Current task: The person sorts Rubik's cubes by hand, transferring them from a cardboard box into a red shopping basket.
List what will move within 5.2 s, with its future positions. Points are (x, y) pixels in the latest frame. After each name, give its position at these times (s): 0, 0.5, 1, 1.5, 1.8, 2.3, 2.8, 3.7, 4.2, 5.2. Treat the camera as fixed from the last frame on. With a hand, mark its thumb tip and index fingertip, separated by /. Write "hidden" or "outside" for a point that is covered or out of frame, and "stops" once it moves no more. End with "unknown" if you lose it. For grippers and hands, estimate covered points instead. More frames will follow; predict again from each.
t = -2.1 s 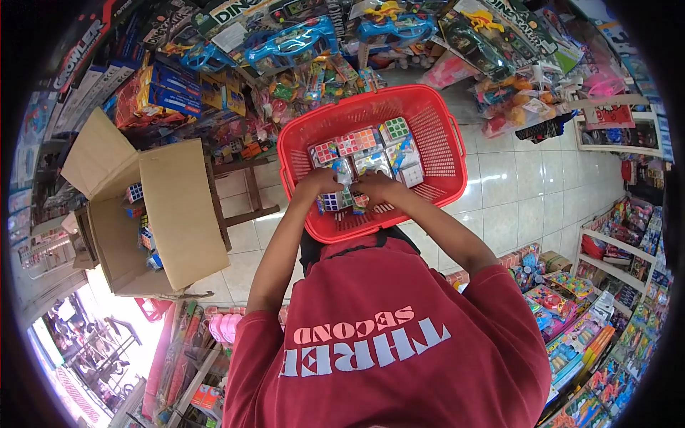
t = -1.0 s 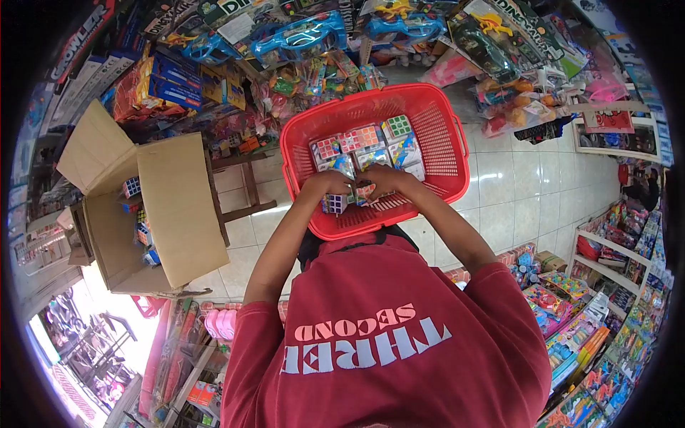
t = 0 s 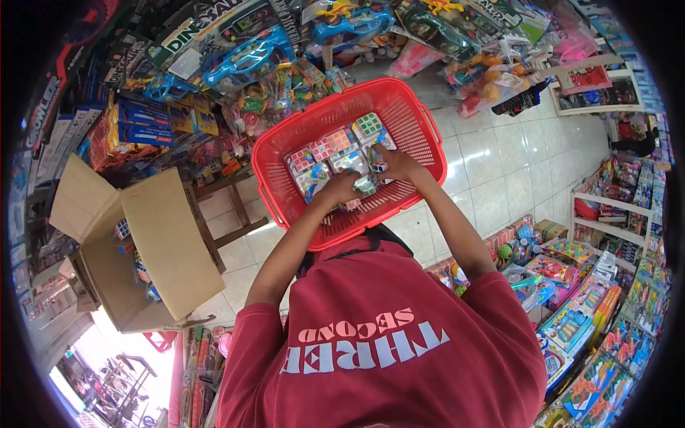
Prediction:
clear-packaged cube with blue and red faces: (377, 160) (380, 166) (376, 171) (375, 175) (377, 174) (384, 180) (383, 180) (380, 185) stops
left hand: (362, 197)/(359, 175) (364, 201)/(358, 171) (363, 201)/(357, 171) (362, 202)/(359, 173) (361, 202)/(360, 171) (379, 195)/(376, 170) (379, 192)/(374, 170) (290, 256)/(300, 255) (288, 274)/(290, 274) (267, 326)/(269, 323)
right hand: (378, 180)/(380, 149) (380, 191)/(381, 161) (375, 188)/(378, 165) (378, 189)/(377, 169) (380, 191)/(378, 172) (381, 171)/(387, 149) (382, 171)/(389, 151) (376, 185)/(381, 180) (347, 281)/(352, 277) (287, 287)/(293, 278)

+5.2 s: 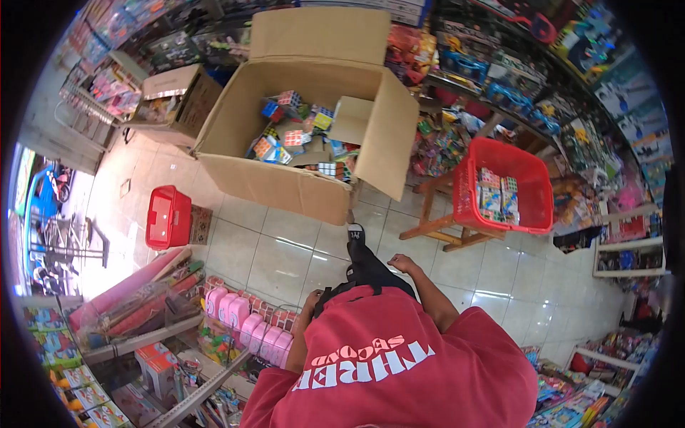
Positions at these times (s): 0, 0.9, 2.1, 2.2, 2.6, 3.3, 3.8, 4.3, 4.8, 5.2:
orange-faced cube in blue and yellow carded pack: (269, 150) (269, 150) (269, 150) (269, 152) (276, 148) (275, 126) (276, 124) (281, 100) stops
clear-packaged cube with green, blue and yellow faces: hidden hidden hidden hidden hidden (308, 111) (312, 112) (307, 83) (283, 76) (280, 74)
left hand: (325, 292)/(327, 292) (271, 139)/(272, 132) (258, 129)/(263, 127) (260, 134)/(267, 129) (266, 138)/(277, 129) (270, 116)/(274, 113) (273, 115)/(275, 111) (271, 88)/(277, 86) (272, 83)/(277, 87) (271, 81)/(276, 81)
right hand: (386, 264)/(390, 262) (303, 146)/(309, 144) (282, 155)/(284, 148) (282, 156)/(284, 150) (279, 135)/(279, 133) (305, 117)/(314, 103) (314, 113)/(318, 105) (322, 80)/(322, 79) (313, 85)/(313, 92) (331, 119)/(336, 118)

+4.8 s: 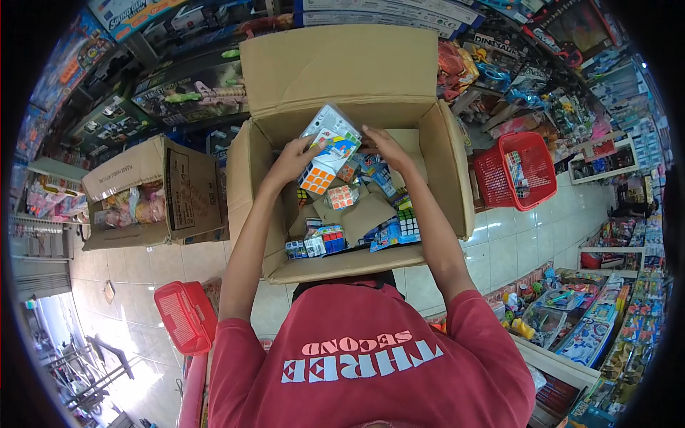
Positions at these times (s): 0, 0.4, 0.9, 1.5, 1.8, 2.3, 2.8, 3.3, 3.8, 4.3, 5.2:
orange-faced cube in blue and yellow carded pack: (326, 165) (321, 161) (326, 164) (343, 182) (391, 215) (480, 259) (510, 270) (528, 237) (540, 199) (534, 181) (534, 180)
clear-packaged cube with green, blue and yellow faces: (332, 131) (323, 127) (331, 128) (356, 137) (411, 163) (514, 216) (538, 239) (550, 211) (557, 177) (543, 157) (539, 157)
clear-packaged cube with green and orange faces: hidden (372, 160) (362, 166) (442, 191) (467, 220) (551, 268) (566, 282) (565, 243) (567, 203) (565, 176) (532, 165)
left hand: (324, 145)/(322, 144) (320, 142)/(315, 137) (325, 144)/(319, 135) (341, 162)/(336, 161) (401, 196)/(388, 191) (505, 250)/(495, 238) (534, 262)/(526, 254) (546, 230)/(540, 225) (555, 191)/(549, 188) (544, 169)/(539, 170) (543, 169)/(538, 171)
right hand: (362, 131)/(358, 137) (374, 158)/(376, 155) (375, 171)/(380, 164) (457, 174)/(455, 166) (469, 192)/(467, 187) (538, 236)/(537, 229) (554, 259)/(554, 253) (568, 237)/(551, 231) (560, 204)/(550, 196) (562, 180)/(552, 176) (520, 171)/(521, 160)

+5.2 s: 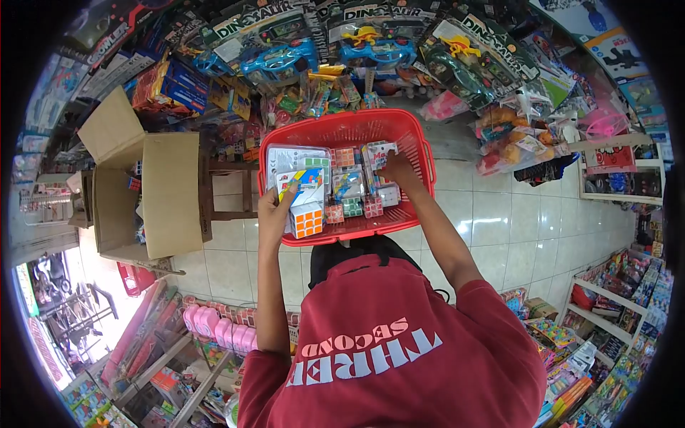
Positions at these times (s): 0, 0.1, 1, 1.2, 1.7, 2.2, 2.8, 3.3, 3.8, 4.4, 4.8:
orange-faced cube in blue and yellow carded pack: (303, 202) (305, 204) (318, 199) (315, 200) (332, 205) (288, 191) (290, 195) stops
clear-packaged cube with green, blue and yellow faces: (299, 163) (300, 163) (313, 158) (311, 158) (342, 166) (360, 162) (345, 171) (345, 173) (346, 164) (355, 160) (367, 147)
left hand: (294, 186)/(299, 187) (296, 188)/(301, 189) (310, 182)/(313, 184) (306, 183)/(311, 184) (322, 186)/(325, 184) (270, 181)/(278, 177) (273, 185)/(281, 182) (275, 185)/(283, 181) (273, 185)/(281, 181) (277, 183)/(284, 180) (279, 183)/(285, 180)
right hand: (376, 174)/(392, 156) (376, 179)/(391, 158) (377, 183)/(389, 159) (375, 176)/(390, 157) (365, 155)/(343, 166) (357, 167)/(365, 153) (349, 199)/(348, 169) (344, 197)/(346, 166) (344, 180)/(345, 154) (358, 164)/(358, 144) (362, 151)/(375, 133)

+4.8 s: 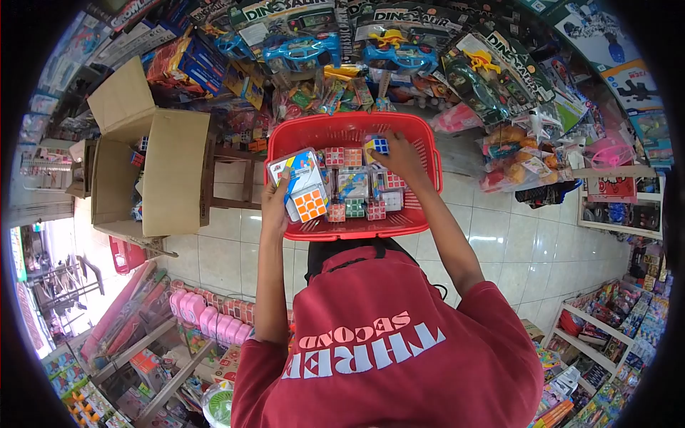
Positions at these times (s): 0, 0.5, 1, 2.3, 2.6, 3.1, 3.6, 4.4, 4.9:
orange-faced cube in blue and yellow carded pack: (301, 186) (298, 190) (309, 182) (396, 152) (400, 146) (388, 151) stops
clear-packaged cube with green, blue and yellow faces: (378, 149) (363, 153) (360, 151) (366, 152) (374, 152) (357, 145) (366, 152) (358, 151) (359, 152)
left hand: (287, 173)/(293, 171) (282, 177)/(290, 175) (295, 168)/(302, 167) (361, 160)/(356, 139) (363, 164)/(366, 139) (344, 157)/(347, 129) (354, 161)/(361, 135) (333, 168)/(330, 144) (350, 164)/(341, 138)
right hand: (372, 152)/(387, 136) (359, 168)/(364, 143) (362, 164)/(361, 141) (402, 173)/(403, 151) (406, 159)/(405, 154) (400, 156)/(388, 144) (399, 163)/(391, 138) (386, 174)/(392, 148) (390, 168)/(393, 148)

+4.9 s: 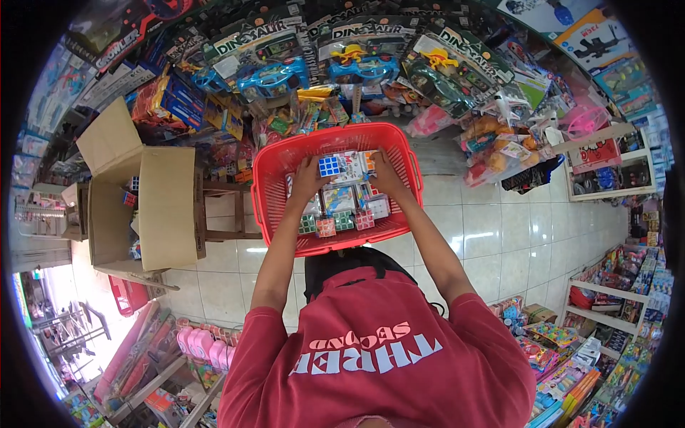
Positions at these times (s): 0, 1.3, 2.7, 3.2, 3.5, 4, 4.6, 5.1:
black-edged cube in blue bag: hidden hidden hidden hidden (137, 199) (138, 208) (113, 208) (128, 210)
left hand: (332, 179)/(320, 155) (282, 302)/(286, 300) (103, 268)/(105, 260) (117, 229)/(118, 220) (129, 227)/(133, 215) (132, 229)/(138, 210) (107, 206)/(118, 193) (124, 214)/(127, 201)
right hand: (371, 177)/(371, 157) (325, 274)/(327, 271) (117, 281)/(122, 279) (125, 234)/(129, 221) (137, 224)/(138, 214) (142, 214)/(141, 207) (118, 210)/(114, 204) (146, 217)/(155, 201)

